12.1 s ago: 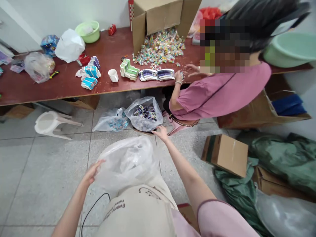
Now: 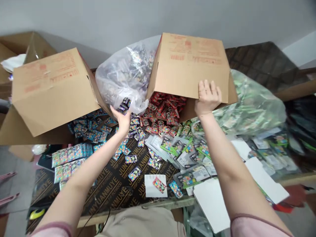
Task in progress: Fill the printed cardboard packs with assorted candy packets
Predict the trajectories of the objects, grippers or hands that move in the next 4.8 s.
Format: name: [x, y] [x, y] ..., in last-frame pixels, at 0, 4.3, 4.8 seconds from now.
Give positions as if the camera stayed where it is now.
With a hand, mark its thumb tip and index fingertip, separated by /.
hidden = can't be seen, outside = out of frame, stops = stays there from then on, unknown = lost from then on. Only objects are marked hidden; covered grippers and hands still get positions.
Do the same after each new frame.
clear bag of purple candy packets: [127, 76] [126, 107] [126, 107]
cardboard box of red candy packets: [189, 78] [185, 106] [185, 106]
cardboard box of blue candy packets: [54, 97] [54, 97] [69, 110]
left hand: [130, 107]/[109, 103] [79, 221]/[82, 224] [43, 135]/[34, 136]
right hand: [201, 89]/[200, 82] [131, 216]/[123, 206] [128, 215]/[121, 209]

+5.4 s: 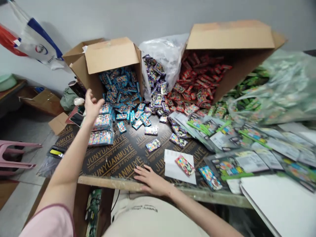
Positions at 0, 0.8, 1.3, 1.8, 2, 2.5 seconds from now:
green printed cardboard pack: hidden hidden [193, 128] [158, 163] [144, 171] [150, 187]
left hand: [106, 102]/[95, 92] [152, 152]/[152, 145] [172, 174]/[179, 164] [159, 167]/[167, 151] [142, 166]/[159, 166] [154, 184]/[158, 176]
right hand: [139, 191]/[133, 178] [195, 157]/[194, 150] [194, 121]/[192, 123] [171, 156]/[163, 148] [150, 150]/[153, 144] [155, 177]/[149, 163]

